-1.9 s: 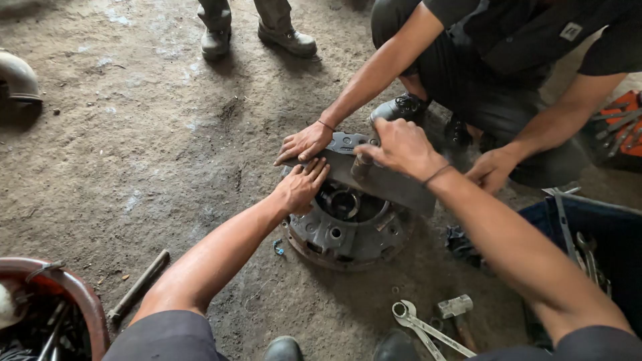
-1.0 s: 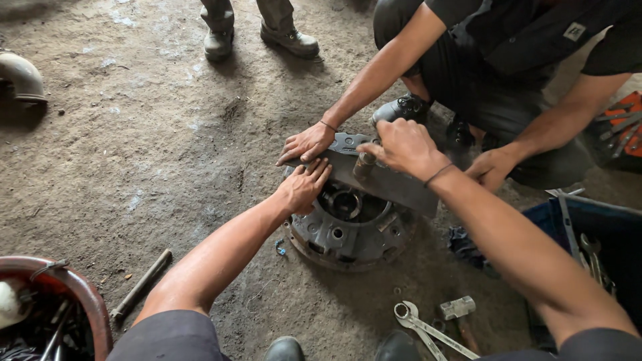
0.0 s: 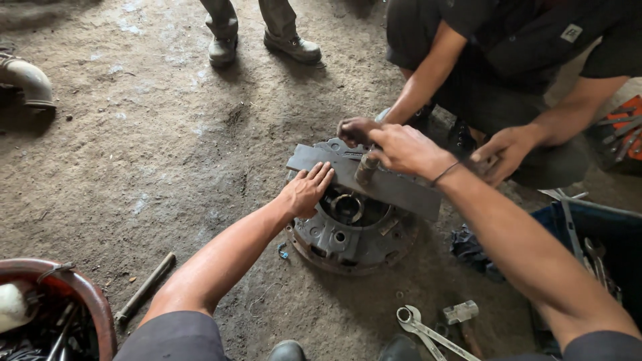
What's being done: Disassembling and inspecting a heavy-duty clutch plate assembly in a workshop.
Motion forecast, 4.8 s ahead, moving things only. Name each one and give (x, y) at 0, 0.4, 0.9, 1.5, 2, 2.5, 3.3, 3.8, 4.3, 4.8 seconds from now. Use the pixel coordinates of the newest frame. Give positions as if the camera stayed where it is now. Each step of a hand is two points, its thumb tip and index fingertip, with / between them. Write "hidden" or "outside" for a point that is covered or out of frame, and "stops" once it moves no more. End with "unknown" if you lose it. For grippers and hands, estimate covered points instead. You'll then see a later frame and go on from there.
small steel nut: (372, 153) (372, 154) (372, 156) (384, 153) (384, 151) (384, 151) (385, 150) (385, 149) (405, 126) (382, 152)
right hand: (370, 157)/(378, 143) (365, 155)/(372, 145) (375, 165)/(375, 147) (384, 166)/(372, 151) (377, 164)/(391, 143) (371, 155)/(393, 140) (378, 165)/(377, 143) (380, 167)/(375, 142) (398, 139)/(396, 126) (373, 162)/(384, 147)

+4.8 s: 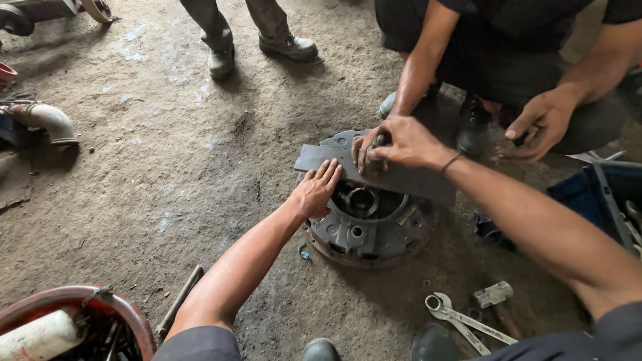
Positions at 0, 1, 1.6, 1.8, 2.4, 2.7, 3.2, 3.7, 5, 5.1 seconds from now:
flat steel bar with center hole: (373, 174) (358, 174) (357, 169) (358, 174) (341, 130) (287, 199) (290, 275) (291, 293) stops
small steel nut: (380, 141) hidden (429, 290) stops
left hand: (325, 214)/(338, 166) (315, 200)/(321, 161) (292, 155)/(287, 161) (298, 161)/(291, 168) (272, 101)/(260, 111) (238, 138)/(228, 164) (249, 237)/(230, 252) (271, 226)/(255, 215) (323, 263)/(347, 218) (326, 268)/(353, 221)
right hand: (372, 153)/(382, 135) (447, 297)/(445, 285) (450, 179)/(444, 193) (439, 178)/(437, 189) (480, 107)/(479, 119) (419, 186)/(422, 194) (388, 290)/(393, 294) (387, 297)/(392, 297) (373, 259)/(373, 217) (371, 265)/(369, 218)

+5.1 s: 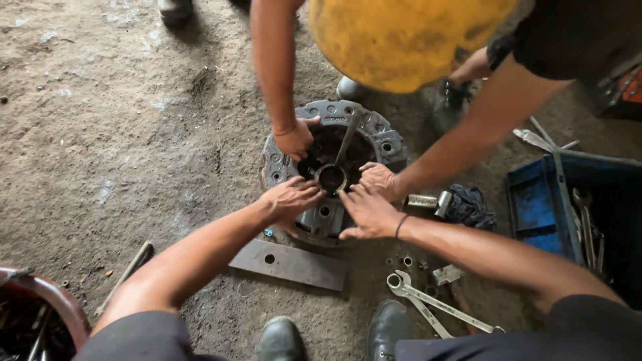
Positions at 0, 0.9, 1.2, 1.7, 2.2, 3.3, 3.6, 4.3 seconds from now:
round gray clutch cover: (333, 169) (357, 132) (404, 106) outside (525, 27) hidden hidden (516, 96)
steel coil spring: hidden hidden hidden (406, 201) (406, 201) (369, 189) (367, 184) (393, 194)
left hand: (293, 238)/(325, 190) (303, 205)/(328, 156) (351, 164)/(376, 98) outside (349, 19)/outside (243, 231)/(241, 198) (212, 250)/(205, 217) (216, 266)/(212, 229)
right hand: (341, 237)/(342, 189) (362, 219)/(369, 170) (439, 167)/(434, 105) unknown

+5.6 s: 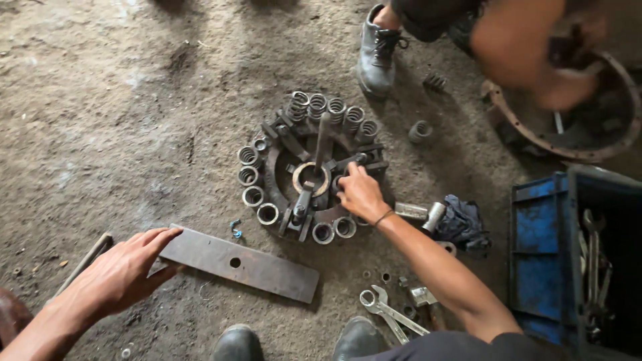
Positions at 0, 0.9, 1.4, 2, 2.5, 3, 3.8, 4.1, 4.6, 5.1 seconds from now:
steel coil spring: (341, 183) (432, 156) (432, 156) (432, 156) (432, 156) (432, 156) hidden hidden hidden hidden
pair of steel coil springs: (351, 224) (351, 224) (438, 157) (465, 172) (465, 172) (465, 172) hidden hidden hidden hidden
steel coil spring: (323, 233) (323, 233) (323, 233) (323, 233) (327, 218) (344, 218) (483, 198) (455, 197) hidden hidden
bunch of steel coil springs: (254, 196) (254, 196) (254, 196) (254, 196) (265, 185) (253, 179) (454, 187) (438, 176) hidden hidden
pair of steel coil springs: (308, 106) (308, 106) (308, 106) (308, 106) (308, 106) (308, 106) (308, 106) (308, 106) (311, 112) (329, 97)
left hand: (176, 274)/(179, 227) (188, 259)/(187, 220) (189, 258)/(188, 220) (229, 248)/(232, 193) (280, 221)/(277, 175) (273, 206)/(263, 178) (455, 208)/(458, 188) (412, 224)/(416, 203) (269, 175)/(253, 148) (267, 156)/(251, 132)
right hand: (340, 196)/(344, 188) (339, 246)/(332, 205) (429, 155)/(452, 136) (337, 228)/(348, 188) (324, 239)/(317, 216) (344, 232)/(340, 212) (469, 201)/(484, 192) (443, 197)/(460, 185) (311, 132)/(306, 84) (326, 109)/(339, 75)

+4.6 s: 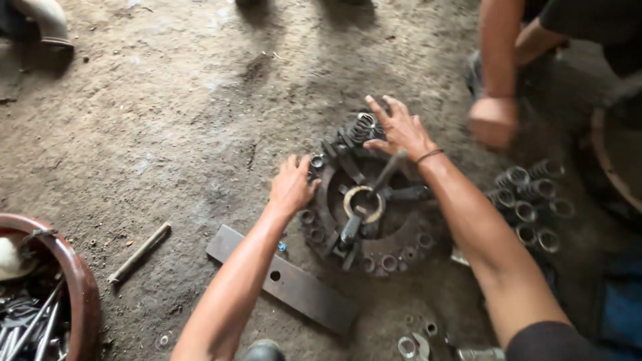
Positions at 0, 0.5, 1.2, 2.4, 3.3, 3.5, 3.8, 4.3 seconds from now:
steel coil spring: (304, 173) (309, 159) (523, 182) hidden hidden hidden hidden hidden
pair of steel coil springs: (370, 126) (390, 112) (589, 200) hidden hidden hidden hidden hidden
pressure plate with three levers: (366, 203) (366, 203) (366, 203) (366, 203) (384, 193) (384, 186) (398, 186) hidden
left hand: (319, 183)/(308, 156) (319, 166)/(308, 141) (514, 213)/(523, 186) (332, 241)/(349, 222) (343, 220)/(335, 204) (344, 223)/(336, 204) (335, 198)/(327, 184) (336, 195)/(329, 181)
right hand: (367, 147)/(369, 98) (386, 125)/(404, 92) (565, 194)/(622, 189) (473, 229)/(490, 206) (401, 218)/(404, 213) (391, 193)/(390, 201) (403, 189)/(407, 190) (425, 217)/(430, 206)

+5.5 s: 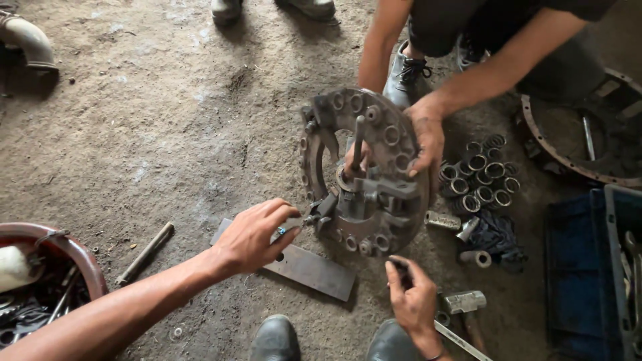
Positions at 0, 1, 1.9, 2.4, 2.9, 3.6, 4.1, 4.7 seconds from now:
metal release ring: (355, 176) (355, 176) (355, 176) (355, 176) (355, 176) (248, 143) (237, 131) (301, 149)
steel base plate with threaded rod: (357, 171) (357, 171) (357, 171) (357, 171) (357, 171) (259, 154) stops
left hand: (297, 232)/(295, 215) (277, 194)/(272, 184) (274, 202)/(269, 188) (280, 249)/(285, 232) (246, 189)/(235, 178) (259, 172)/(254, 163) (244, 156)/(245, 153) (279, 164)/(295, 167)
right hand: (388, 266)/(390, 260) (380, 267)/(387, 256) (414, 242)/(427, 231) (395, 253)/(406, 243) (393, 261)/(401, 250) (398, 312)/(405, 295) (393, 313)/(402, 298) (389, 278)/(392, 265)

